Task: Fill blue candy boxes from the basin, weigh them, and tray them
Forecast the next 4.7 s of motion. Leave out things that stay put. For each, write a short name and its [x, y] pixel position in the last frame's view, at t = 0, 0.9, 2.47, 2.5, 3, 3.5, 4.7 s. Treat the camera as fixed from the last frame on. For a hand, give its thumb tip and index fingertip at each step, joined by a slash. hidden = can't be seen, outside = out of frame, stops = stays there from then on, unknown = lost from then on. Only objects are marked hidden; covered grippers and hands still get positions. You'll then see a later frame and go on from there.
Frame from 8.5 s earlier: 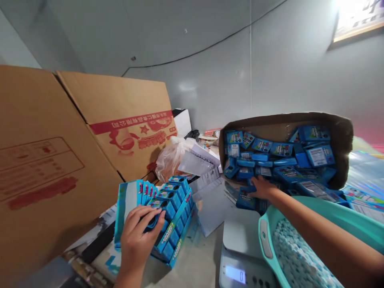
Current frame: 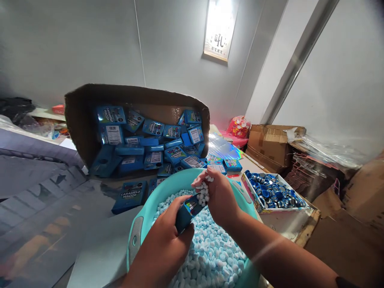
blue candy box: [189, 212] [192, 210] [187, 208] [188, 208] [182, 207] [175, 206] [181, 206]
right hand: [208, 168]/[202, 179] [212, 164]/[205, 176] [204, 173]/[192, 185] [204, 173]/[192, 185] [199, 183]/[186, 196] [205, 172]/[192, 185] [199, 172]/[179, 180]

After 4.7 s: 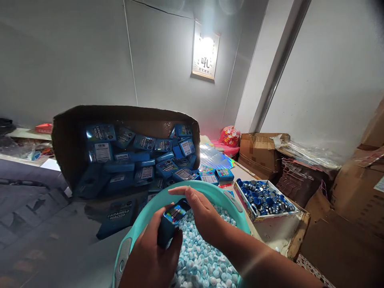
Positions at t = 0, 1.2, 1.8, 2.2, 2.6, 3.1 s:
blue candy box: [172, 222] [155, 218] [149, 217] [158, 218] [161, 220] [166, 222]
left hand: [177, 224]/[172, 208] [164, 219]/[151, 209] [156, 217]/[149, 209] [163, 220]/[154, 208] [167, 223]/[159, 208] [176, 225]/[169, 210]
right hand: [188, 184]/[169, 194] [180, 257]/[172, 257] [175, 233]/[165, 238] [177, 206]/[173, 205] [182, 200]/[179, 198] [180, 205]/[176, 200]

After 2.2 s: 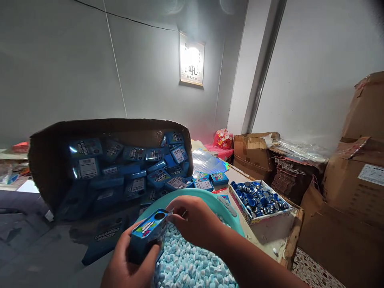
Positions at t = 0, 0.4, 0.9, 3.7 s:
blue candy box: [148, 234] [152, 236] [158, 238] [154, 234]
left hand: [153, 236]/[144, 224] [159, 239]/[150, 223] [167, 240]/[160, 224] [159, 244]/[151, 223]
right hand: [167, 219]/[164, 218] [173, 212]/[170, 210] [172, 217]/[167, 213] [157, 209]/[161, 198]

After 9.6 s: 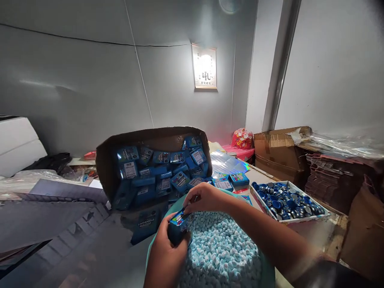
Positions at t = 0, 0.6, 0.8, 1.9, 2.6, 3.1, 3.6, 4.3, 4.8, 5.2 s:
blue candy box: [179, 226] [178, 221] [164, 216] [180, 220] [186, 227] [186, 226] [185, 227] [178, 226] [158, 224] [114, 274]
small handful of blue and white candies: hidden hidden hidden [198, 190] [192, 197] [191, 202] [191, 206] hidden hidden hidden
left hand: [187, 229]/[177, 214] [186, 224]/[174, 212] [172, 219]/[160, 210] [187, 227]/[179, 212] [192, 233]/[186, 216] [190, 232]/[187, 215] [190, 233]/[186, 216] [184, 229]/[177, 215] [165, 227]/[142, 217] [118, 278]/[101, 261]
right hand: [183, 215]/[183, 209] [186, 187]/[188, 205] unknown

